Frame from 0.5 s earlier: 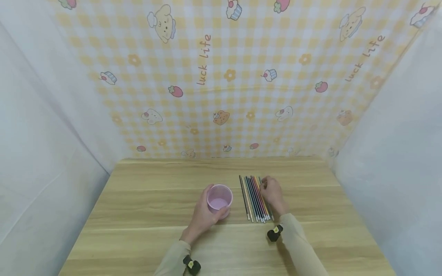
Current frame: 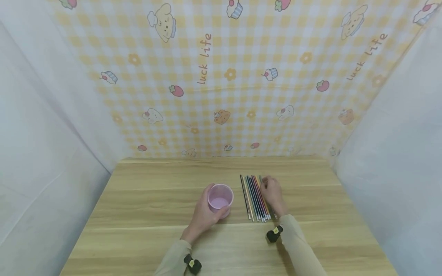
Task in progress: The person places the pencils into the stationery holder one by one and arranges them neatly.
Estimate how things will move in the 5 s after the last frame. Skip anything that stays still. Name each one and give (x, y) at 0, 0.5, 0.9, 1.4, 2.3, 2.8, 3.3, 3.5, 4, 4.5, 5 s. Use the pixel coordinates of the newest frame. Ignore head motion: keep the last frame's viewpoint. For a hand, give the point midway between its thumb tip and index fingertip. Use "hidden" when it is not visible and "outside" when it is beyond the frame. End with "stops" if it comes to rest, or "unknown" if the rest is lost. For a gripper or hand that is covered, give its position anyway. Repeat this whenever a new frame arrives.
green pencil: (268, 198) (270, 192) (266, 185) (256, 174) (231, 168) (221, 179) (218, 187) (218, 188) (217, 189) (221, 188) (221, 188)
right hand: (260, 184) (263, 175) (261, 167) (255, 159) (233, 155) (220, 168) (215, 176) (214, 178) (214, 181) (220, 173) (234, 161)

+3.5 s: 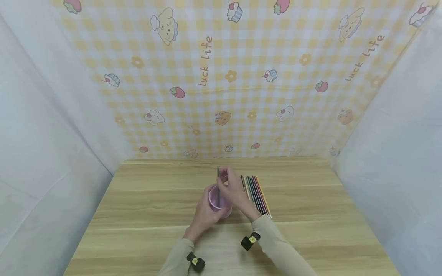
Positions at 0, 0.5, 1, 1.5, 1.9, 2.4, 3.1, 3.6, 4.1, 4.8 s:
right hand: (216, 178) (215, 181) (221, 173) (235, 161) (246, 156) (256, 157) (259, 172) (258, 179) stops

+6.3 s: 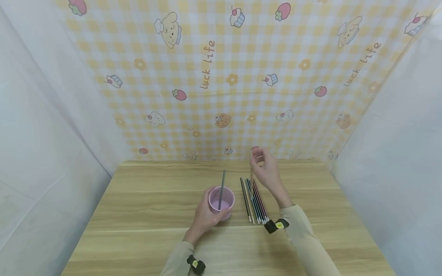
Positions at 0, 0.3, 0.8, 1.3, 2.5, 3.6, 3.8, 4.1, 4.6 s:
yellow-orange pencil: (251, 175) (245, 173) (230, 180) (228, 188) (223, 189) stops
right hand: (250, 156) (245, 152) (232, 158) (227, 168) (227, 174) (253, 170) (254, 172) (255, 177) (256, 183)

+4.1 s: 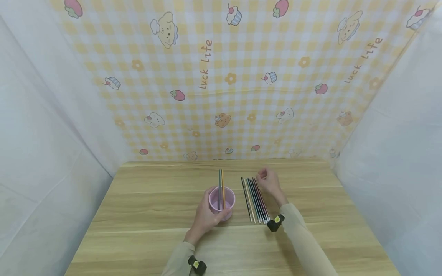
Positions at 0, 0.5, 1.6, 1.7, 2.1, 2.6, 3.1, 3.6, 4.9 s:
red pencil: (262, 200) (262, 200) (263, 200) (264, 200) (267, 197) (263, 193) (256, 188) (247, 181) (228, 186)
right hand: (256, 176) (257, 182) (259, 184) (258, 184) (258, 181) (256, 174) (252, 167) (248, 164) (227, 172)

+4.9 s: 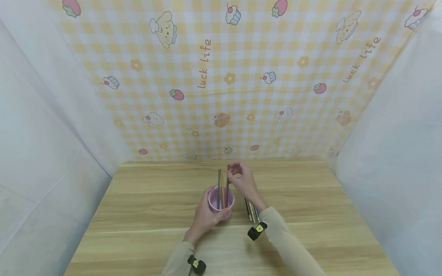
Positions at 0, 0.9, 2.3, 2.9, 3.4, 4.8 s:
right hand: (226, 171) (231, 170) (253, 176) (253, 181) (254, 183) (253, 174)

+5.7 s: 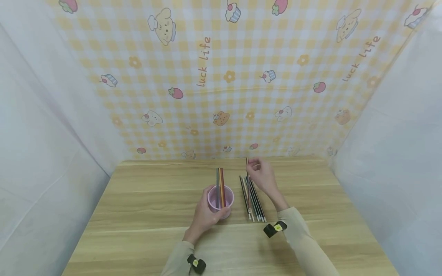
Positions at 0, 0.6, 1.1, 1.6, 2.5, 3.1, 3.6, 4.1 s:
dark red pencil: (249, 185) (238, 171) (229, 176) (226, 183) (223, 185) stops
right hand: (246, 166) (239, 154) (229, 158) (223, 167) (221, 172) (228, 169) (241, 169) (249, 174)

